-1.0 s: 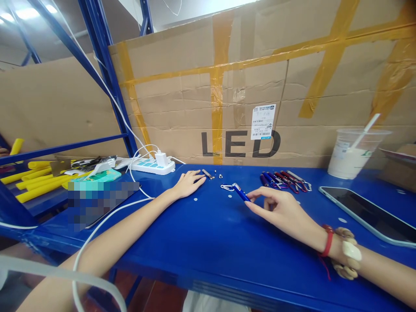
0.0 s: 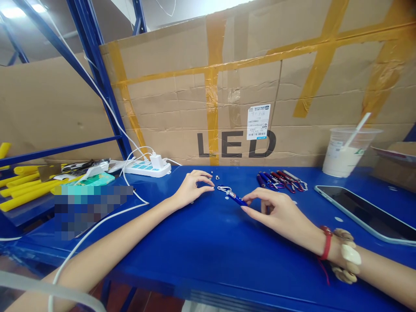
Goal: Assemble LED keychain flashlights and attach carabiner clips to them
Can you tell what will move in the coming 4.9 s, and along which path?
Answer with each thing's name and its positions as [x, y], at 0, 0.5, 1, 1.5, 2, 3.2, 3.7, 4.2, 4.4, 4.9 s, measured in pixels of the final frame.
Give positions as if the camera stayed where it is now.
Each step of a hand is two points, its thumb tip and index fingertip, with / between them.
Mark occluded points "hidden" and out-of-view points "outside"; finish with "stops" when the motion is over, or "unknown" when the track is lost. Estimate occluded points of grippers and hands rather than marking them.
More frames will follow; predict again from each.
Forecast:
blue keychain flashlight body: [237, 199] [238, 201] [238, 200] [238, 201] [238, 199] [196, 170] [198, 171] [199, 173] [200, 173] [216, 195]
left hand: [214, 188]/[215, 187] [227, 190]/[228, 186] [230, 192]/[231, 190] [232, 195]/[233, 194] [232, 194]/[230, 194] [200, 165]/[198, 170] unknown
right hand: [244, 207]/[242, 204] [245, 208]/[242, 204] [244, 209]/[243, 207] [244, 209]/[243, 207] [244, 209]/[242, 207] [248, 195]/[245, 192] [195, 189]/[193, 182] [200, 187]/[199, 188] [216, 189]/[210, 187] [226, 198]/[224, 188]

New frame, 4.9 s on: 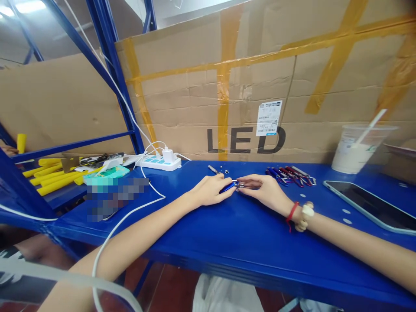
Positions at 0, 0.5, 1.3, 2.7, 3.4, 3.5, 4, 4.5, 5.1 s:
blue keychain flashlight body: [228, 186] [226, 188] [230, 185] [232, 195] [232, 196] [233, 196] [234, 194] stops
left hand: [234, 188]/[230, 189] [232, 190]/[224, 192] [232, 190]/[229, 186] [235, 199]/[232, 196] [234, 200]/[231, 195] [234, 200]/[231, 196] [236, 198]/[232, 195] stops
right hand: [238, 189]/[235, 181] [239, 186]/[237, 182] [237, 185]/[237, 186] [239, 194]/[242, 202] [234, 196]/[241, 204] [234, 196]/[241, 204] [235, 189]/[243, 202] [239, 186]/[245, 200] [237, 184]/[243, 199]

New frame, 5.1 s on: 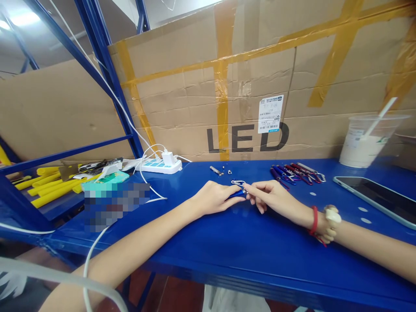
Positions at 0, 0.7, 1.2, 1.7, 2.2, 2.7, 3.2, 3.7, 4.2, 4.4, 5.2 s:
blue keychain flashlight body: [239, 193] [248, 196] [232, 183] [235, 186] [235, 187] [236, 187] [236, 186] [239, 184] [240, 192] [243, 198] [245, 199]
left hand: [244, 199]/[242, 192] [252, 201]/[254, 190] [241, 185]/[236, 185] [243, 188]/[238, 187] [243, 188]/[238, 185] [243, 190]/[239, 187] [243, 189]/[240, 185] [243, 189]/[241, 185] [246, 197]/[244, 191] [248, 203]/[246, 199] [243, 198]/[248, 198]
right hand: [243, 186]/[250, 201] [246, 187]/[246, 191] [244, 193]/[242, 193] [242, 205]/[242, 202] [243, 193]/[242, 190] [243, 192]/[245, 188] [244, 189]/[245, 190] [248, 181]/[244, 180] [246, 192]/[250, 195] [247, 197]/[251, 201] [244, 203]/[253, 208]

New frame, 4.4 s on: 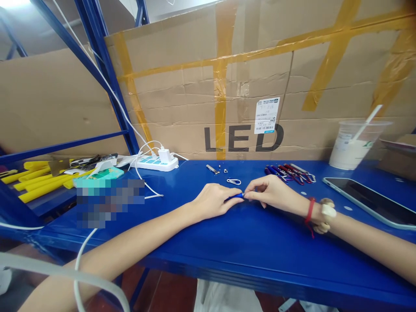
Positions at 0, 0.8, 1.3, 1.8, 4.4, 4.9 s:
blue keychain flashlight body: [238, 196] [239, 197] [238, 195] [235, 192] [217, 190] [217, 190]

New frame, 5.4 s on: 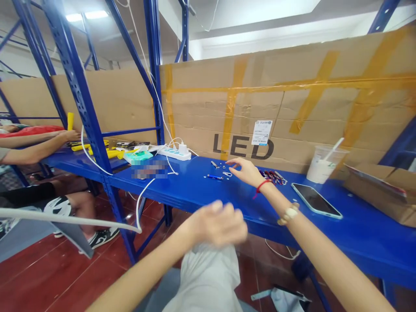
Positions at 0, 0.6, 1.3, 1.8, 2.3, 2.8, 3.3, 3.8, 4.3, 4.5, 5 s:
blue keychain flashlight body: [215, 178] [217, 176] [208, 164] [211, 167] [211, 168] [211, 170] [208, 165] [210, 166] [215, 168] stops
left hand: [206, 187]/[207, 188] [215, 173]/[220, 170] [210, 166]/[210, 163] [215, 168]/[213, 166] [216, 168]/[213, 172] [216, 168]/[212, 177] [210, 163]/[211, 166] [211, 165]/[210, 169] [217, 169]/[216, 170] stops
right hand: [233, 168]/[229, 164] [235, 169]/[235, 167] [232, 174]/[232, 172] [232, 174]/[232, 172] [232, 174]/[232, 171] [232, 175]/[232, 171] [230, 175]/[231, 174] [224, 171]/[228, 166] [221, 170]/[223, 167] [224, 170]/[226, 168] [225, 158]/[225, 157]

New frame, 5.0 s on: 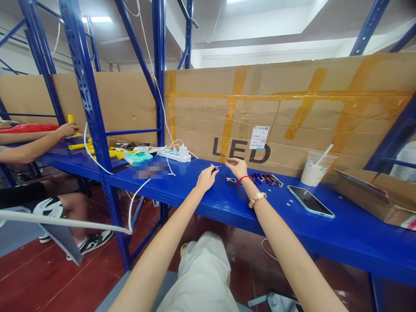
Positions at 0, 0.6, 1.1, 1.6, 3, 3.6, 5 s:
silver carabiner clip: [231, 179] [231, 179] [231, 179] [231, 179] [231, 179] [222, 176] [215, 176]
right hand: [225, 161]/[226, 160] [222, 162]/[222, 165] [233, 167]/[233, 167] [229, 174]/[231, 174] [226, 174]/[227, 174] [217, 174]/[218, 175] [213, 176]/[215, 184]

